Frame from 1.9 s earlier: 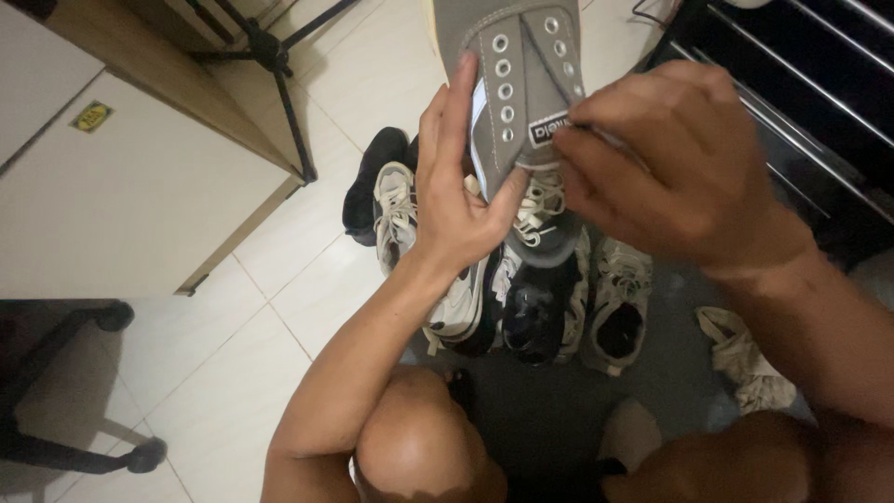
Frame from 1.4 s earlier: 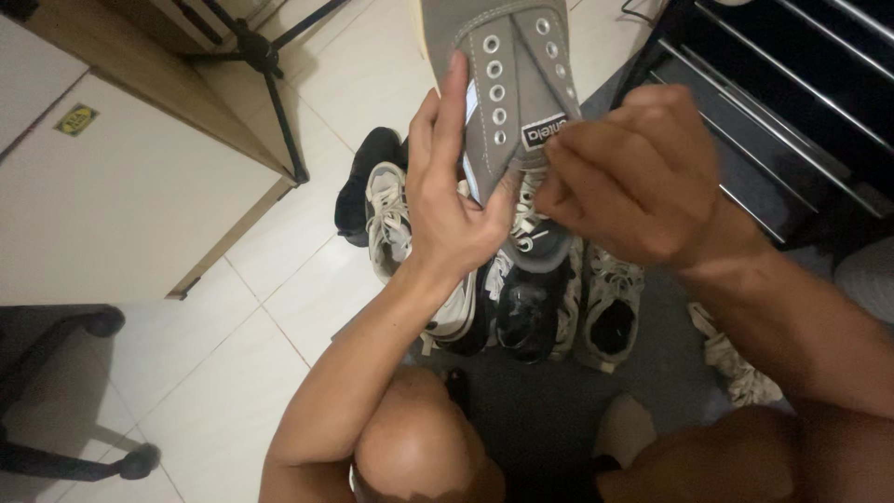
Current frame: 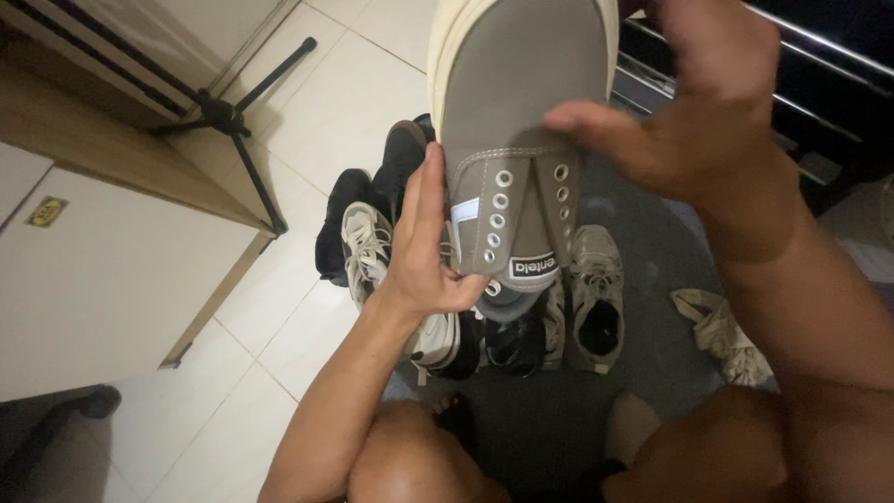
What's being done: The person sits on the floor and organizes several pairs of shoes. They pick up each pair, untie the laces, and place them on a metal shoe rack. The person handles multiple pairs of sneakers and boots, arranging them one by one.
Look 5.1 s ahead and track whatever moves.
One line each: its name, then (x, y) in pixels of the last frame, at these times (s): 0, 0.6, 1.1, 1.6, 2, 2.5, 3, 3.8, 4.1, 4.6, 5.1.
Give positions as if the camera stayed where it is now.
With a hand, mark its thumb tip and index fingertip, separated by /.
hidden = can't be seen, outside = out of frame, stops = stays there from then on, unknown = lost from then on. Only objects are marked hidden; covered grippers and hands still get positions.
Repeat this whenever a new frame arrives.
grey canvas sneaker: (520, 175) (520, 174) (484, 158) (478, 134) (470, 155) (418, 155) (407, 153) (598, 142) (662, 132) (813, 90) (790, 18)
left hand: (487, 241)/(430, 150) (487, 249)/(447, 148) (473, 226)/(409, 127) (467, 213)/(375, 117) (466, 206)/(371, 115) (412, 198)/(342, 113) (404, 195)/(323, 108) (575, 189)/(523, 72) (631, 179)/(600, 64) (748, 95)/(741, 24) (721, 68)/(716, 14)
right hand: (615, 48)/(597, 53) (537, 178)/(519, 45) (520, 296)/(469, 185) (451, 313)/(434, 185) (507, 248)/(499, 222) (471, 249)/(445, 129) (505, 267)/(481, 208) (613, 254)/(725, 92) (663, 246)/(757, 116) (814, 151)/(879, 73) outside

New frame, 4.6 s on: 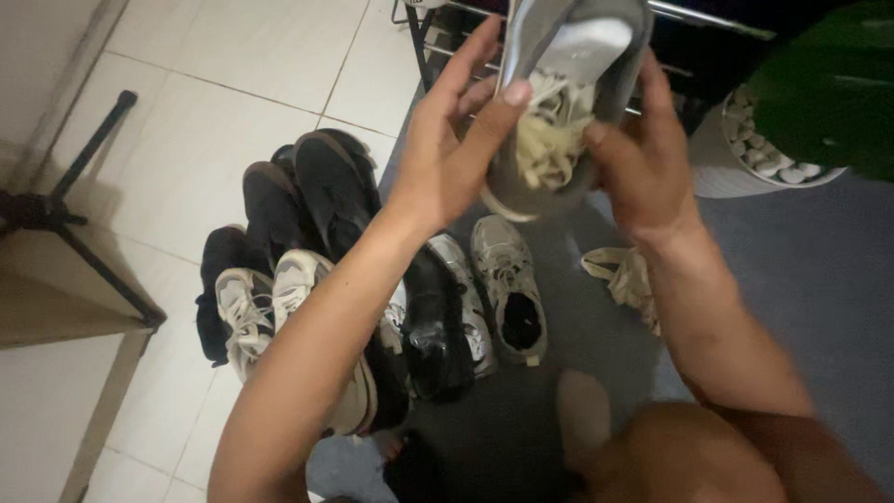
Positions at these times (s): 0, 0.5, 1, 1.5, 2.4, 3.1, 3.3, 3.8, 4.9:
grey canvas sneaker: (570, 77) (535, 6) (527, 2) (523, 37) outside outside outside outside outside
left hand: (510, 102)/(488, 28) (493, 69)/(475, 15) (488, 49)/outside (481, 43)/(497, 20) (487, 68)/(440, 17) outside outside (507, 26)/outside (497, 33)/outside
right hand: (591, 132)/(622, 42) outside outside outside/(555, 7) (552, 21)/outside (528, 46)/outside (521, 53)/outside (537, 62)/(577, 25) (534, 46)/outside

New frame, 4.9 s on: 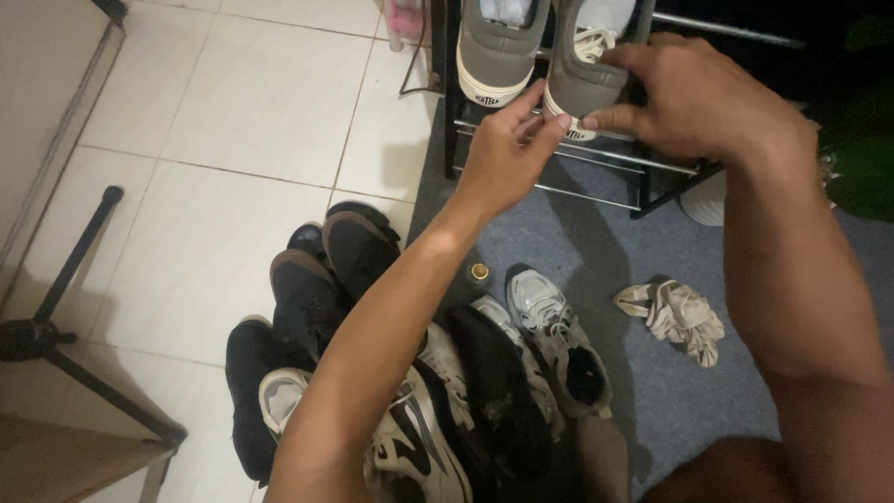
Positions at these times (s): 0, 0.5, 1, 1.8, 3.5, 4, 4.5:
grey canvas sneaker: (598, 49) (593, 48) (594, 52) (602, 43) (588, 82) hidden hidden
grey canvas sneaker: (500, 35) (500, 35) (500, 35) (509, 31) (508, 72) hidden hidden
left hand: (564, 120)/(546, 79) (567, 123)/(554, 75) (500, 97)/(483, 106) (510, 91)/(461, 26) (515, 93)/(467, 44) unknown
right hand: (597, 128)/(618, 63) (596, 116)/(623, 54) (588, 122)/(616, 46) (566, 101)/(617, 30) (567, 111)/(600, 56) unknown

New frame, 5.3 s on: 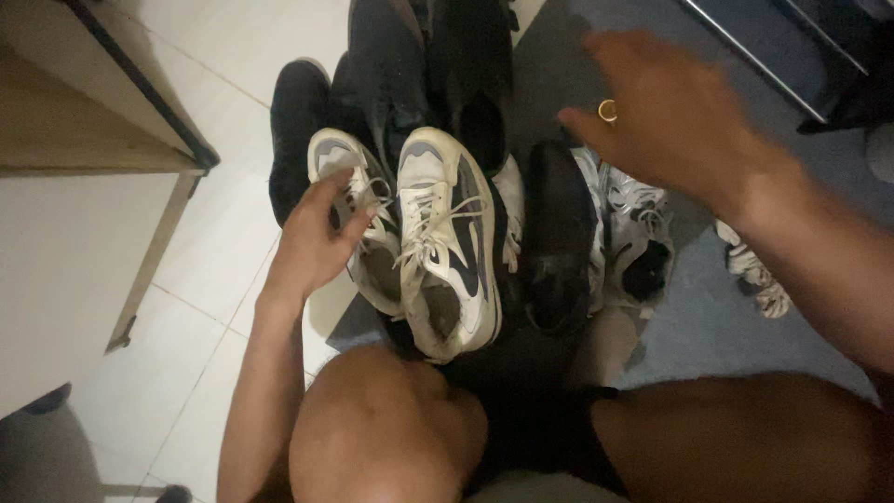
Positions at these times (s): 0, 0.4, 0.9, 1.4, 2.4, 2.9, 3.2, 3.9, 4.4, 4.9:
white and black running sneaker: (360, 217) (360, 217) (372, 218) (328, 205) (395, 2) outside outside outside outside outside
left hand: (369, 210)/(347, 168) (384, 250)/(368, 194) (364, 258)/(350, 193) (313, 269)/(296, 195) (346, 86)/outside unknown
right hand: (568, 116)/(593, 40) (538, 187)/(545, 147) (506, 216)/(508, 178) (493, 218)/(497, 182) (470, 203)/outside unknown

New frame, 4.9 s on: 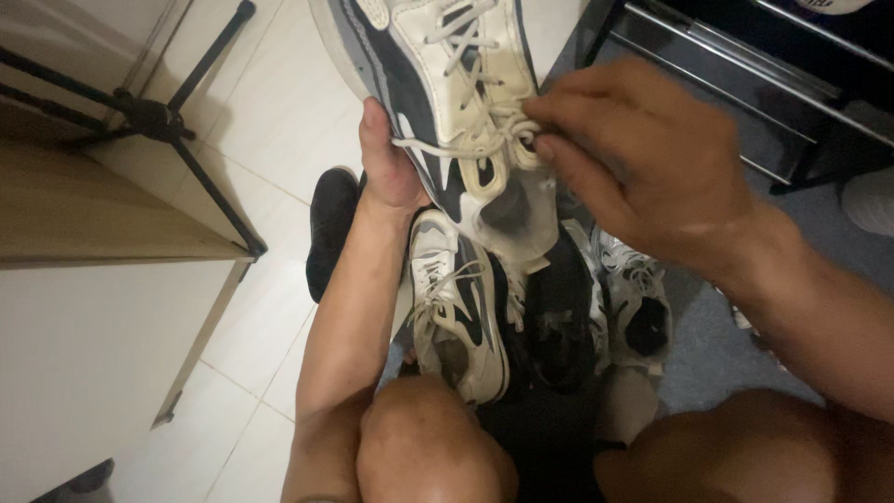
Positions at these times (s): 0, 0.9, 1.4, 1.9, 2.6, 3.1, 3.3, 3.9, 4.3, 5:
white and black running sneaker: (461, 112) (448, 95) (466, 110) (457, 103) (468, 105) (460, 101) (477, 102) (461, 89) (468, 94) (497, 112)
left hand: (367, 105)/(440, 68) (357, 98)/(429, 61) (375, 113)/(449, 72) (364, 99)/(437, 68) (387, 107)/(457, 76) (404, 106)/(462, 83) (416, 106)/(475, 96) (386, 97)/(455, 68) (392, 97)/(470, 75) (427, 115)/(502, 96)
right hand: (536, 141)/(532, 104) (535, 129)/(557, 124) (552, 137)/(567, 107) (520, 153)/(561, 84) (507, 154)/(538, 120) (527, 163)/(516, 122) (517, 157)/(500, 133) (547, 180)/(521, 153) (525, 151)/(533, 146) (533, 144)/(535, 82)

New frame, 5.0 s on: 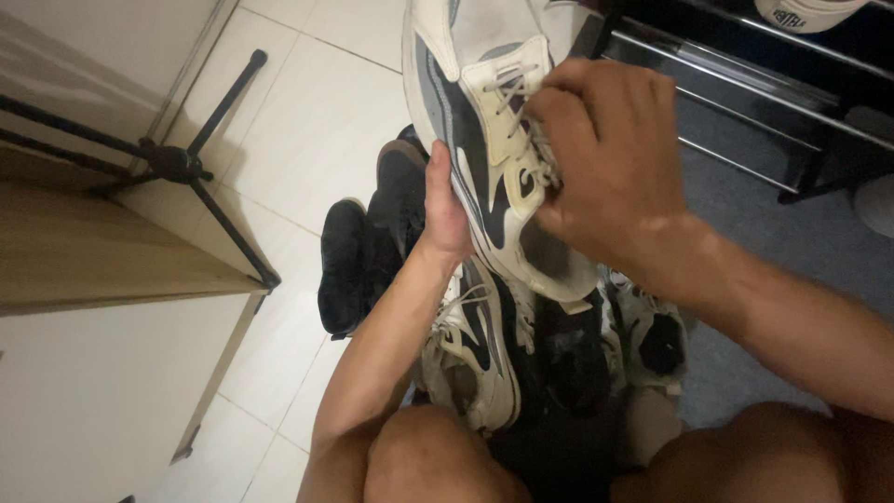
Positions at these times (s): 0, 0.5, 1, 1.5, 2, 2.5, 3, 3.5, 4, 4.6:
white and black running sneaker: (500, 140) (490, 136) (480, 130) (476, 132) (491, 145) (476, 134) (479, 137) (482, 140) (479, 143) (496, 126)
left hand: (434, 144)/(506, 123) (417, 137)/(494, 112) (407, 135)/(484, 106) (401, 137)/(474, 107) (414, 141)/(487, 113) (408, 140)/(487, 113) (412, 144)/(489, 119) (413, 139)/(490, 116) (405, 140)/(480, 110) (409, 131)/(477, 86)
right hand: (535, 170)/(533, 114) (532, 210)/(513, 104) (516, 215)/(529, 151) (515, 207)/(513, 192) (525, 215)/(535, 214) (517, 208)/(539, 185) (513, 215)/(517, 200) (521, 205)/(522, 196) (544, 183)/(559, 149) (581, 216)/(595, 158)

